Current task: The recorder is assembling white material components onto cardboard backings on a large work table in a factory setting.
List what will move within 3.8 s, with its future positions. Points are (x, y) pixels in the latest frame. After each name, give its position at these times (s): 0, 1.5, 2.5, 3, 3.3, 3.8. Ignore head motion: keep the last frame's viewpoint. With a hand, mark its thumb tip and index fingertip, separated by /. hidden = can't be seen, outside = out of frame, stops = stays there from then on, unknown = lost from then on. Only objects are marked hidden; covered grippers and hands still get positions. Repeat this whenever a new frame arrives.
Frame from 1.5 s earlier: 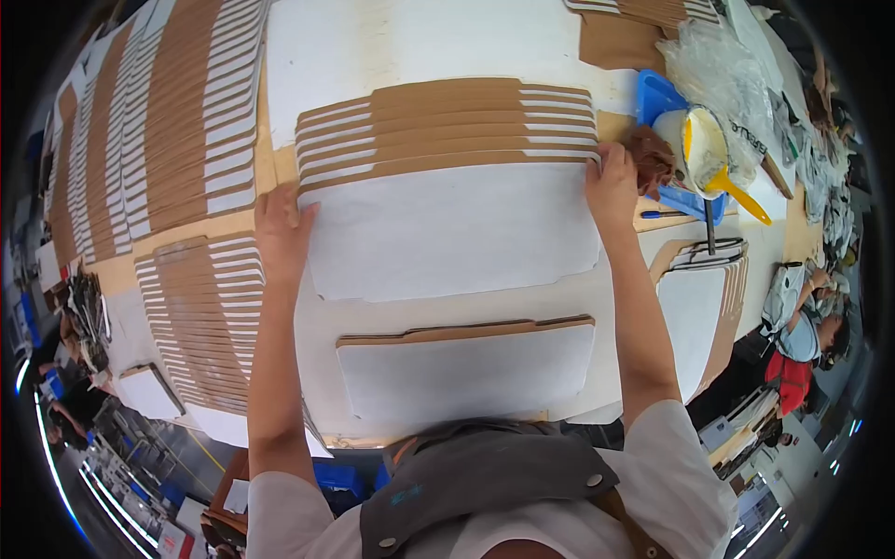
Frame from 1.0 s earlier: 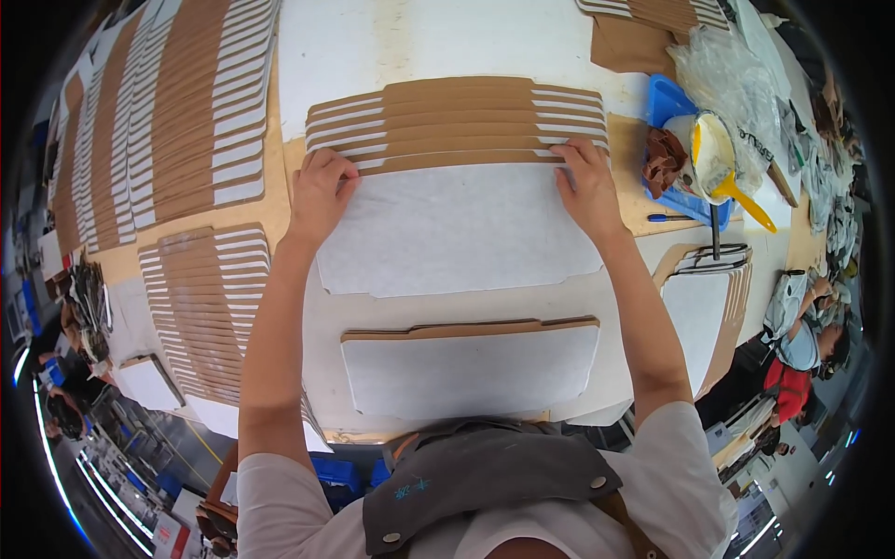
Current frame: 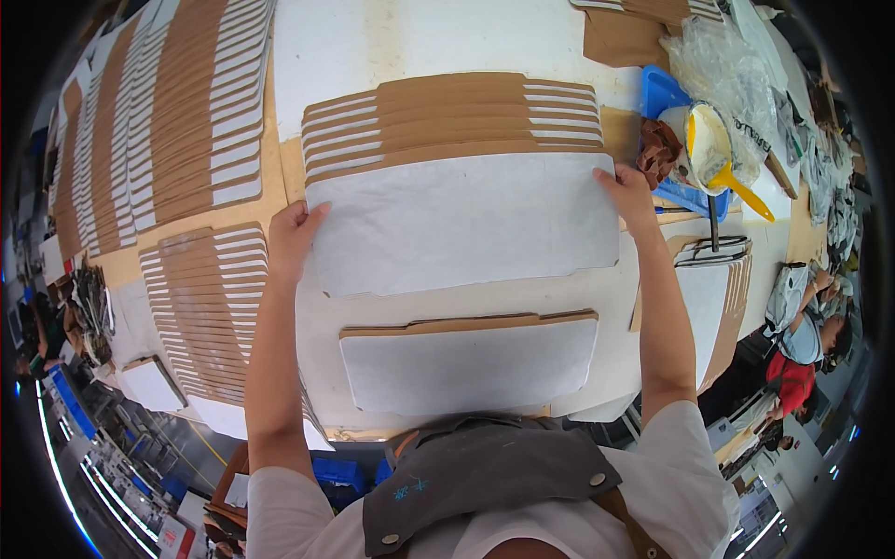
left hand: (326, 206)/(323, 219) (322, 203)/(305, 224) (414, 323)/(410, 312) (416, 331)/(412, 327) (418, 333)/(417, 327) (416, 331)/(422, 322)
right hand: (595, 171)/(593, 172) (588, 177)/(605, 181) (487, 324)/(482, 305) (504, 324)/(496, 309) (510, 323)/(499, 308) (514, 320)/(506, 311)

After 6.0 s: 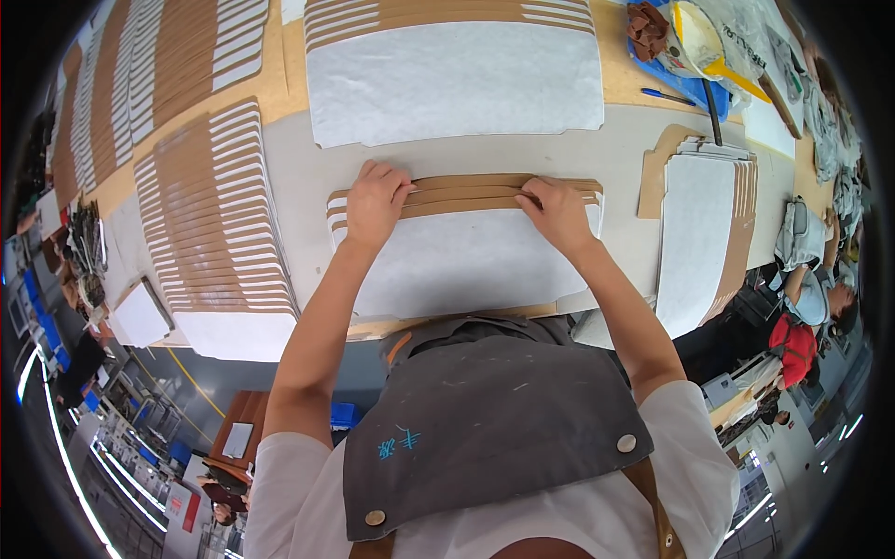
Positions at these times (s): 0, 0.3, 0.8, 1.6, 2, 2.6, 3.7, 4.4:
small bunch of white-faced cardboard sheets: (466, 254) (464, 254) (472, 253) (460, 116) stops
left hand: (409, 186)/(404, 181) (403, 204)/(408, 198) (349, 230)/(344, 237) (325, 112)/(328, 120) (327, 112)/(327, 122) (325, 120)/(317, 137) stops
right hand: (521, 196)/(530, 196) (519, 192)/(519, 183) (586, 206)/(590, 202) (585, 72)/(583, 71) (584, 75)/(582, 73) (585, 78)/(596, 92) stops

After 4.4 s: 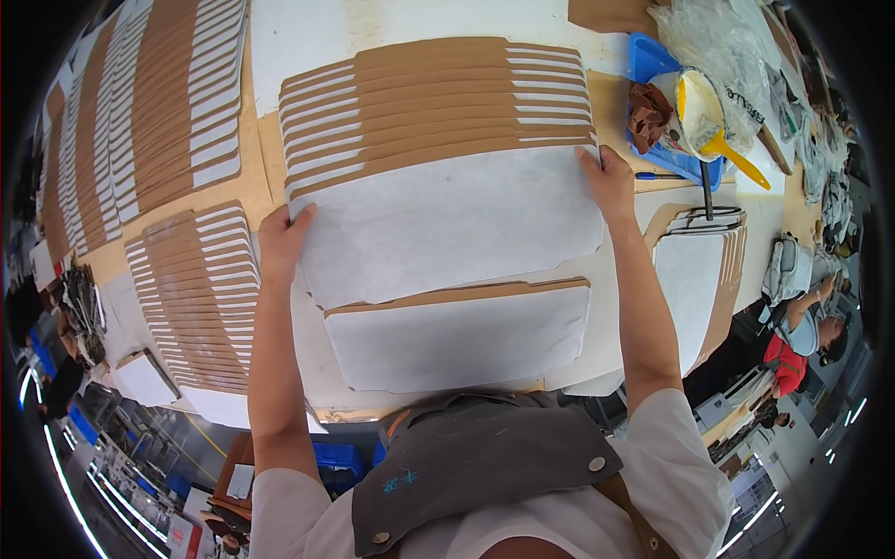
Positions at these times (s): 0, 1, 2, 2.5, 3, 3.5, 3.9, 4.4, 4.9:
left hand: (311, 206)/(307, 222) (308, 215)/(301, 212) (311, 214)/(313, 226) (311, 215)/(312, 224) (371, 177)/(364, 155) (306, 220)/(302, 222) (305, 230)/(308, 243) stops
right hand: (578, 151)/(593, 167) (587, 150)/(596, 156) (583, 175)/(587, 186) (582, 171)/(596, 189) (547, 171)/(548, 139) (589, 171)/(593, 165) (581, 185)/(580, 192) (579, 183)/(580, 191) (579, 182)/(588, 198)

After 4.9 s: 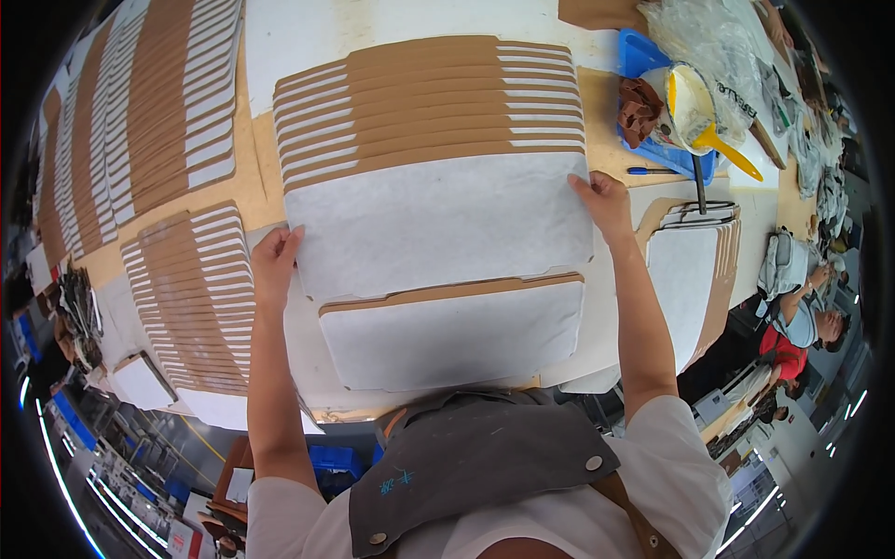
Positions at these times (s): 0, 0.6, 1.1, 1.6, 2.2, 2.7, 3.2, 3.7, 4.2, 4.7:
larger bunch of white-faced cardboard sheets: (454, 334) (454, 334) (451, 359) (449, 369) stops
left hand: (298, 229)/(300, 243) (332, 287)/(311, 275) (350, 328)/(341, 317) (401, 327)/(394, 326) (381, 341)/(376, 331) (386, 325)/(375, 328) (384, 320)/(376, 317) (386, 320)/(382, 308) (397, 311)/(390, 305) (401, 313)/(395, 313)
right hand: (571, 179)/(581, 194) (577, 234)/(584, 233) (537, 295)/(541, 288) (502, 309)/(501, 288) (538, 308)/(542, 301) (534, 302)/(541, 302) (534, 301)/(540, 301) (531, 303)/(540, 303) (532, 302)/(540, 304) (508, 303)/(505, 288)

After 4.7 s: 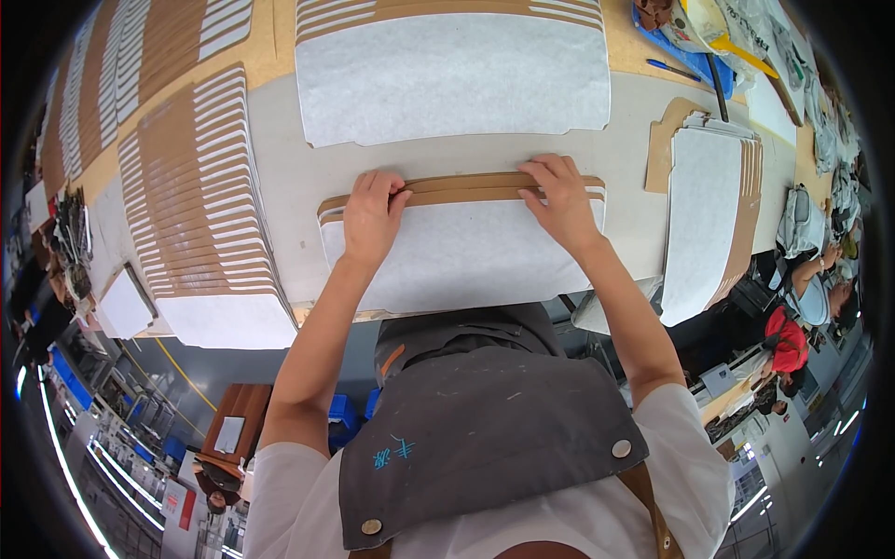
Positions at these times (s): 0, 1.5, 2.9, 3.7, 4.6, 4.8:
left hand: (408, 195)/(400, 193) (354, 234)/(346, 234) (356, 219)/(349, 209) (344, 244)/(341, 255) (345, 214)/(329, 192) (348, 216)/(349, 209)
right hand: (527, 191)/(524, 171) (583, 202)/(596, 193) (581, 196)/(585, 193) (580, 209)/(582, 207) (581, 198)/(596, 170) (587, 198)/(593, 173)

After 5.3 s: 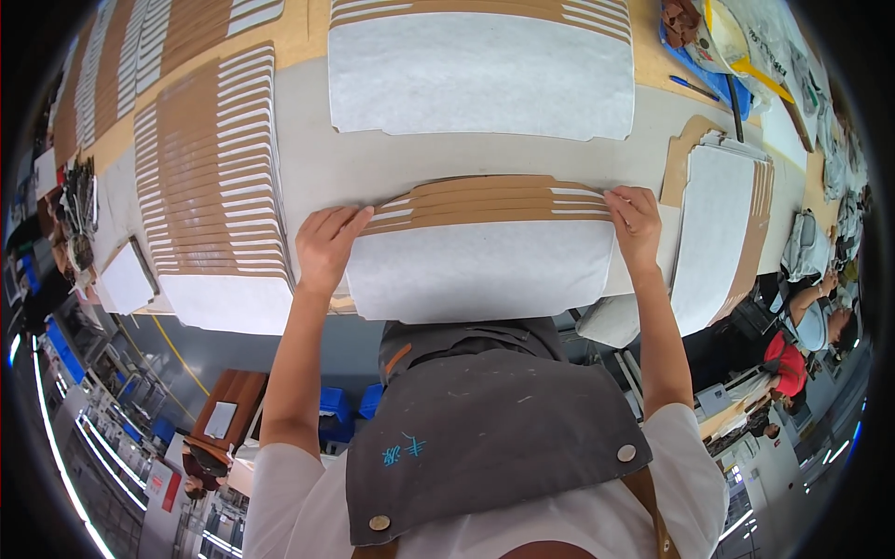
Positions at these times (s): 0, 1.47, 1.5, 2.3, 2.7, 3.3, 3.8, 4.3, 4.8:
larger bunch of white-faced cardboard sheets: (481, 256) (479, 265) (479, 265) (476, 260) (477, 258) (476, 256) (476, 255) (475, 136) (482, 134)
left hand: (354, 227)/(366, 208) (350, 243)/(353, 243) (351, 244)/(354, 244) (350, 240)/(345, 247) (355, 238)/(349, 246) (354, 218)/(335, 209) (358, 251)/(355, 252) (318, 131)/(321, 139) (342, 121)/(341, 130)
right hand: (612, 205)/(609, 195) (606, 213)/(605, 216) (606, 213)/(603, 216) (596, 216)/(600, 220) (595, 214)/(604, 221) (594, 216)/(614, 190) (593, 225)/(606, 223) (623, 125)/(619, 122) (614, 114)/(612, 115)

